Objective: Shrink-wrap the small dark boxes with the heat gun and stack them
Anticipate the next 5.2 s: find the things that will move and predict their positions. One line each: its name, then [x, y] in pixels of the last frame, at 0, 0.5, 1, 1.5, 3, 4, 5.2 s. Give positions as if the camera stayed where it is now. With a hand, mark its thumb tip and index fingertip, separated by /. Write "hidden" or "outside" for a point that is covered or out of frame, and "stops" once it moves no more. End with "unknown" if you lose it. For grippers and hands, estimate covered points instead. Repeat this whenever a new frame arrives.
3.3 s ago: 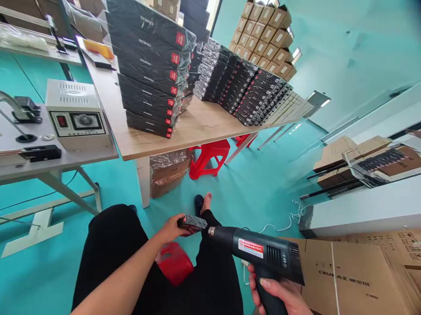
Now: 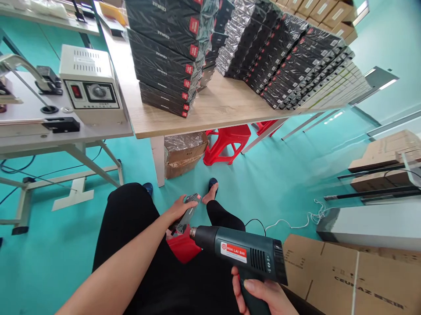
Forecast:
dark teal heat gun: [245, 251] [235, 237] [239, 224] [230, 215] [253, 225] [239, 208] [246, 217]
small dark box: [185, 215] [186, 216] [182, 205] [186, 205] [191, 211] [188, 209] [191, 206]
left hand: [195, 202]/[187, 195] [191, 198]/[186, 197] [183, 190]/[191, 198] [183, 192]/[193, 198] [190, 195]/[197, 205] [189, 194]/[197, 200] [186, 192]/[195, 199]
right hand: [246, 278]/[233, 271] [235, 258]/[226, 254] [240, 241]/[229, 239] [229, 229]/[222, 226] [248, 233]/[239, 228] [235, 225]/[226, 219] [241, 240]/[233, 236]

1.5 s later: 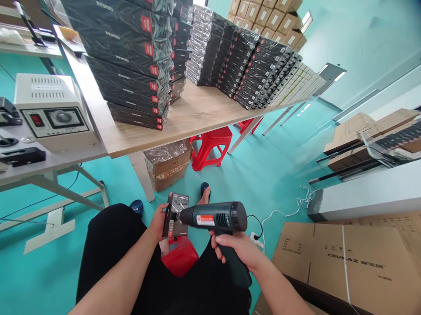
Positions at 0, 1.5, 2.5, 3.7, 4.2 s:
dark teal heat gun: [217, 218] [240, 222] [222, 209] [232, 217] [214, 241]
small dark box: [176, 216] [181, 222] [178, 220] [181, 216] [171, 208]
left hand: [171, 204]/[182, 208] [178, 205]/[186, 214] [177, 204]/[186, 209] [174, 203]/[184, 208] [167, 198]/[174, 199]
right hand: [217, 232]/[211, 230] [236, 231]/[228, 229] [220, 226]/[212, 223] [229, 240]/[223, 238] [219, 260]/[211, 257]

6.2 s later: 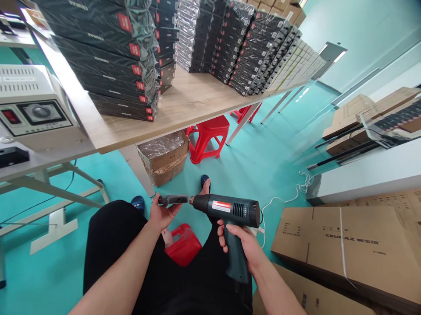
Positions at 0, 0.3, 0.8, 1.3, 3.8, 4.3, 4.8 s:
dark teal heat gun: [230, 210] [222, 214] [239, 219] [234, 227] [221, 234] [231, 237] [241, 211]
small dark box: [171, 200] [170, 201] [171, 200] [171, 202] [174, 209] [173, 207] [176, 210]
left hand: [161, 194]/[169, 198] [163, 196]/[169, 196] [165, 203]/[168, 195] [165, 203]/[167, 197] [168, 203]/[169, 201] [167, 198]/[173, 196] [171, 195]/[185, 198]
right hand: [229, 223]/[221, 222] [224, 230]/[215, 228] [240, 235]/[230, 232] [234, 244]/[224, 240] [228, 256]/[221, 254] [236, 260]/[224, 258] [241, 222]/[233, 221]

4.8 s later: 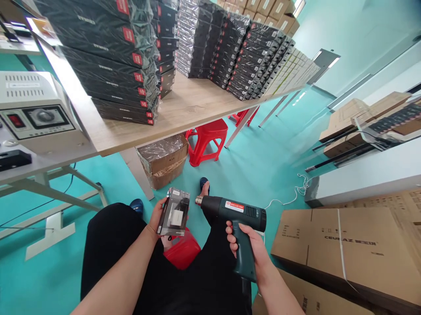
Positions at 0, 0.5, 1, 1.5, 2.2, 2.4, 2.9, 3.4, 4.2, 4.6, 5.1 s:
dark teal heat gun: [238, 213] [227, 204] [216, 198] [225, 191] [222, 215] [223, 211] [220, 214] [207, 215] [235, 214] [232, 223] [225, 230]
small dark box: [174, 213] [176, 216] [176, 215] [175, 213] [174, 211] [173, 208] [169, 206] [161, 203] [166, 204] [169, 205] [169, 207]
right hand: [238, 223]/[230, 222] [228, 216]/[219, 216] [214, 224]/[208, 223] [222, 203]/[217, 204] [224, 234]/[218, 233] [226, 232]/[220, 232] [214, 232]/[208, 232] [211, 232]/[205, 230] [235, 228]/[227, 227] [235, 240]/[227, 239] [226, 249]/[218, 244]

